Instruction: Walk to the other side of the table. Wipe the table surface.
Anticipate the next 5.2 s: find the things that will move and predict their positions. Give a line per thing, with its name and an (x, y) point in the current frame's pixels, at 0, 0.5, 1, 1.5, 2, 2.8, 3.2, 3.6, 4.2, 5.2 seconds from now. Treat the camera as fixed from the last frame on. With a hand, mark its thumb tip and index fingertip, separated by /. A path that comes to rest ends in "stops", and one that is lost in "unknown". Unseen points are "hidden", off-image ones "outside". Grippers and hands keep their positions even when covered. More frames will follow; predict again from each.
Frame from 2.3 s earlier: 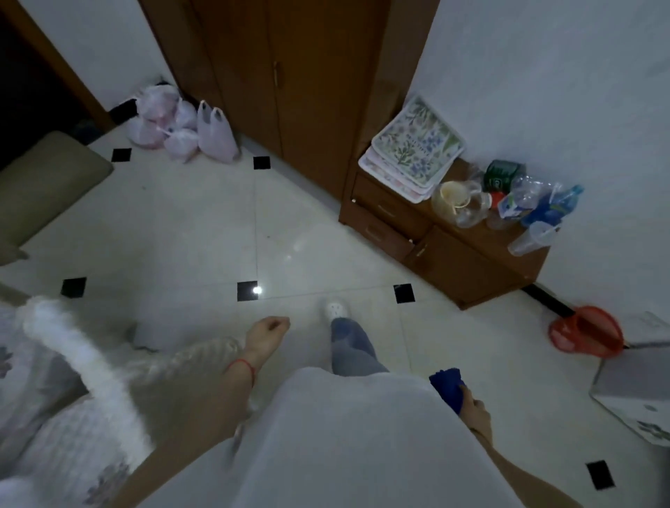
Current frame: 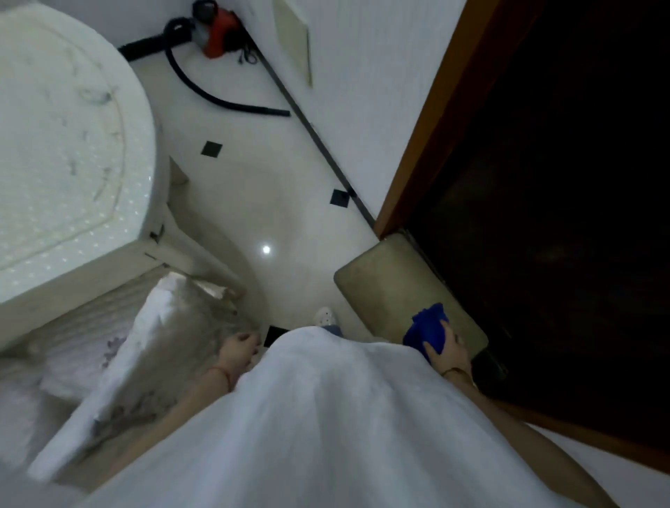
blue rag: (425, 329) (393, 199) (225, 59) (47, 97) (55, 145) (76, 152) (29, 147) (44, 107) (55, 42) (13, 33)
left hand: (260, 337)/(264, 342) (233, 202)/(236, 207) (153, 135)/(147, 135) (105, 186)/(86, 196) (107, 193)/(84, 212) (108, 197)/(82, 211) (106, 193)/(78, 208) (104, 178)/(78, 193) (84, 113)/(59, 120) (87, 84)/(64, 93)
right hand: (425, 343)/(442, 321) (388, 211)/(401, 195) (226, 59)/(215, 42) (61, 101)/(22, 92) (86, 152)/(55, 162) (106, 156)/(80, 167) (59, 163)/(29, 165) (59, 132)/(28, 124) (60, 49)/(37, 43) (17, 47)/outside

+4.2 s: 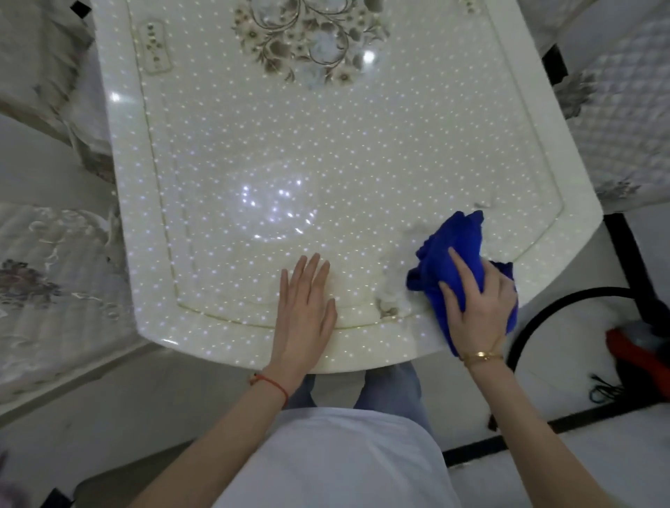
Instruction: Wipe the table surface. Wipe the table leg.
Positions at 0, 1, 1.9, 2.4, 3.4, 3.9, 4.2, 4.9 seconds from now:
blue rag: (459, 272) (510, 200) (489, 261) (439, 240) (297, 468) (260, 367) (245, 342) (231, 333)
left hand: (327, 298)/(323, 263) (399, 292)/(387, 262) (398, 293)/(387, 262) (397, 294)/(384, 265) (179, 429)/(189, 419) (204, 357)/(214, 350) (209, 336)/(214, 337) (210, 330)/(202, 328)
right hand: (448, 276)/(458, 250) (484, 205)/(485, 180) (473, 286)/(462, 256) (415, 263)/(412, 230) (292, 462)/(328, 441) (254, 368)/(281, 349) (243, 347)/(260, 332) (223, 331)/(236, 331)

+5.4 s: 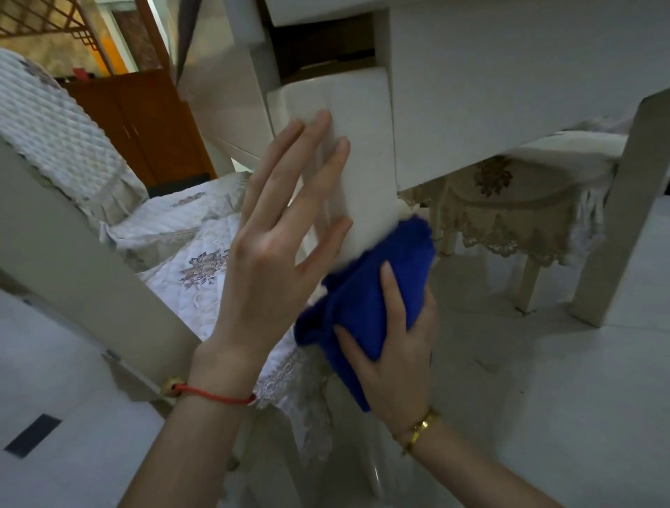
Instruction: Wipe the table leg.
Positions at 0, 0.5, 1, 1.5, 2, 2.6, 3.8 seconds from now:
blue rag: (366, 299) (410, 388) (395, 424) (396, 423) (401, 450) (403, 470) (393, 405)
left hand: (339, 204)/(325, 145) (368, 293)/(372, 249) (368, 352)/(368, 320) (367, 352)/(367, 319) (369, 353)/(368, 318) (363, 395)/(362, 358) (359, 357)/(336, 317)
right hand: (338, 318)/(388, 257) (395, 405)/(423, 356) (374, 430)/(416, 394) (369, 427)/(416, 390) (370, 458)/(421, 415) (369, 477)/(424, 434) (364, 416)/(421, 367)

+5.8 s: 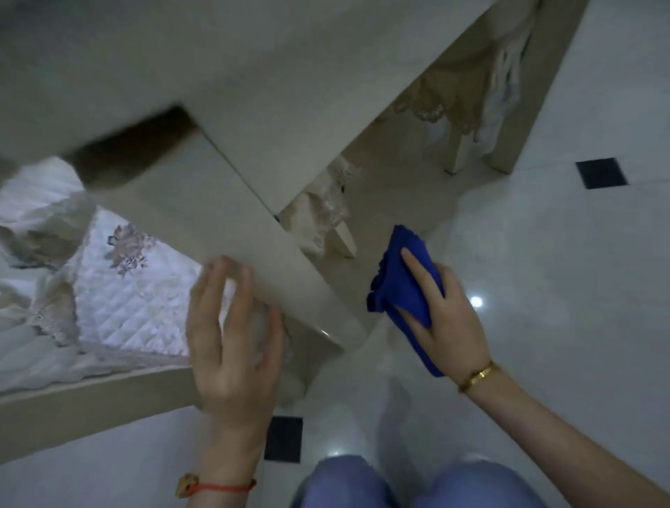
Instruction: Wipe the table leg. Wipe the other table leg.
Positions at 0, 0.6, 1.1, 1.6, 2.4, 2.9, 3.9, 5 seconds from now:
blue rag: (405, 290) hidden hidden hidden outside outside outside outside

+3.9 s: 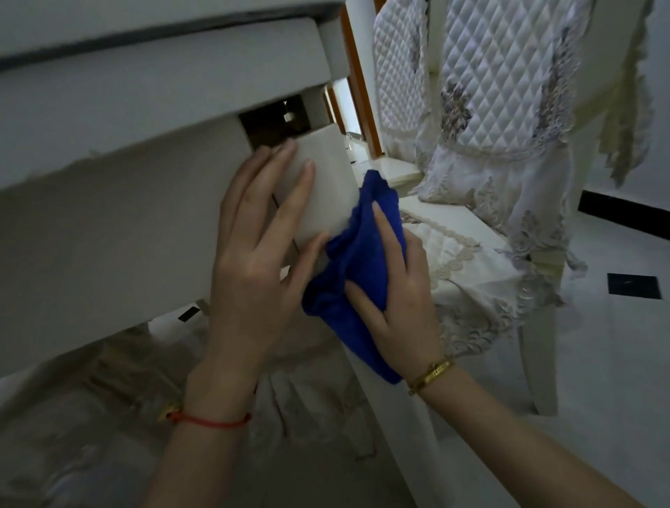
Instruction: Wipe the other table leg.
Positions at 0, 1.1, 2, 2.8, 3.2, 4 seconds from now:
blue rag: (359, 272) (387, 333) (417, 443) (421, 459) (407, 426) (430, 472)
left hand: (317, 223)/(293, 164) (317, 227)/(295, 175) (393, 402)/(378, 368) stops
right hand: (349, 273)/(382, 207) (382, 339)/(400, 278) (415, 439)/(433, 395) (417, 464)/(437, 414) (406, 434)/(430, 389) (427, 470)/(441, 421)

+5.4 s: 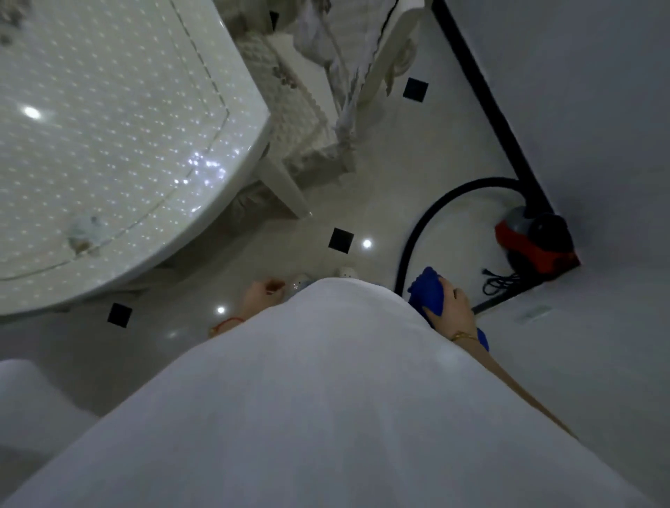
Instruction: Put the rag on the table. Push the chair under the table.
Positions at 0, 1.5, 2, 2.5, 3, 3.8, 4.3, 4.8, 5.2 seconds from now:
blue rag: (431, 299) (210, 117) stops
white chair with quilted cover: (330, 68) (330, 68) (330, 68) (330, 68) (330, 68) outside outside outside outside
left hand: (283, 290)/(283, 287) (239, 139)/(245, 135) (393, 148)/(386, 154) (478, 70)/(471, 81) outside outside outside outside outside
right hand: (424, 308)/(442, 279) (314, 92)/(315, 82) (517, 258)/(516, 259) (581, 173)/(576, 176) outside outside outside outside outside

